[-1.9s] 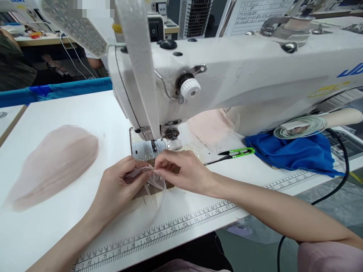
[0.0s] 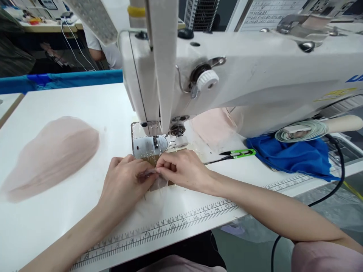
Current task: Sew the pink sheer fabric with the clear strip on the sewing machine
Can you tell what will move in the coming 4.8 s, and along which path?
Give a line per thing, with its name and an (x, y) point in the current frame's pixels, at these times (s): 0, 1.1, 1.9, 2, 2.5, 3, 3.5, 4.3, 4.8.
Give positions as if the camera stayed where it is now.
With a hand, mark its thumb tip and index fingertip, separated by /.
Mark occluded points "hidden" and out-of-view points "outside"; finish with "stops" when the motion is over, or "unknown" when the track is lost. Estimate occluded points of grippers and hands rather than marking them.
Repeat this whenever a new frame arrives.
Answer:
pink sheer fabric piece with clear strip: (152, 180) (160, 169) (161, 168) (160, 168) (160, 168) (156, 168) (153, 159) (156, 166) (157, 162)
left hand: (156, 172)/(152, 176) (154, 169)/(162, 158) (156, 167)/(158, 154) (156, 167)/(158, 154) (155, 165)/(158, 153) (157, 195)/(155, 186) (156, 164)/(158, 153) (152, 172)/(161, 166) (151, 179)/(163, 168)
right hand: (160, 167)/(160, 171) (172, 153)/(164, 153) (172, 153)/(165, 153) (172, 154)/(164, 152) (171, 153)/(164, 151) (174, 164)/(169, 169) (165, 150)/(163, 151) (172, 157)/(167, 166) (170, 163)/(170, 168)

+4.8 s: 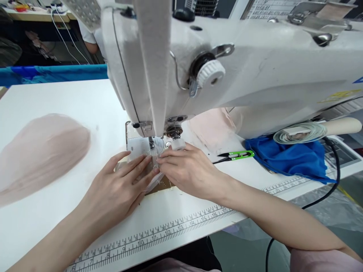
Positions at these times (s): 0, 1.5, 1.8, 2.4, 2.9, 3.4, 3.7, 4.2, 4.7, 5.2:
pink sheer fabric piece with clear strip: (152, 165) (149, 156) (148, 156) (147, 152) (148, 157) (145, 166) (147, 164) (154, 159) stops
left hand: (145, 182)/(158, 170) (142, 170)/(155, 157) (142, 167)/(156, 156) (142, 162)/(156, 152) (151, 171)/(152, 148) (133, 162)/(149, 151) (131, 160)/(148, 151) (135, 164)/(155, 152) (137, 168)/(155, 153) (137, 167)/(155, 152)
right hand: (166, 165)/(165, 171) (163, 154)/(160, 160) (164, 153)/(160, 159) (163, 149)/(160, 156) (164, 149)/(160, 155) (157, 163)/(149, 166) (154, 169)/(154, 165) (157, 157)/(160, 150) (158, 153)/(159, 145) (159, 154)/(159, 147)

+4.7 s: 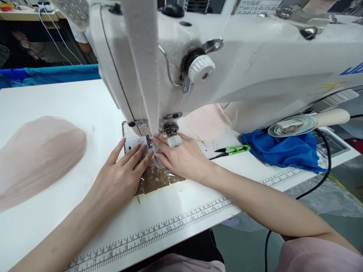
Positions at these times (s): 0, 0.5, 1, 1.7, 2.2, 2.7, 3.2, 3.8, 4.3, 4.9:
pink sheer fabric piece with clear strip: (154, 156) (154, 156) (152, 153) (152, 151) (151, 150) (151, 148) (149, 145) (147, 145) (147, 144) (101, 210)
left hand: (136, 168)/(153, 152) (135, 167)/(153, 151) (142, 166)/(152, 151) (145, 168)/(153, 156) (144, 167)/(153, 153) (144, 166)/(152, 153) (143, 161)/(149, 148) (142, 156)/(144, 141) (141, 159)/(144, 145) (81, 192)/(54, 213)
right hand: (156, 152)/(156, 143) (157, 152)/(156, 145) (163, 154)/(156, 156) (160, 155)/(163, 163) (163, 152)/(161, 160) (156, 157)/(157, 158) (153, 160)/(154, 155) (155, 155)/(154, 149) (170, 148)/(157, 149) (135, 210)/(132, 206)

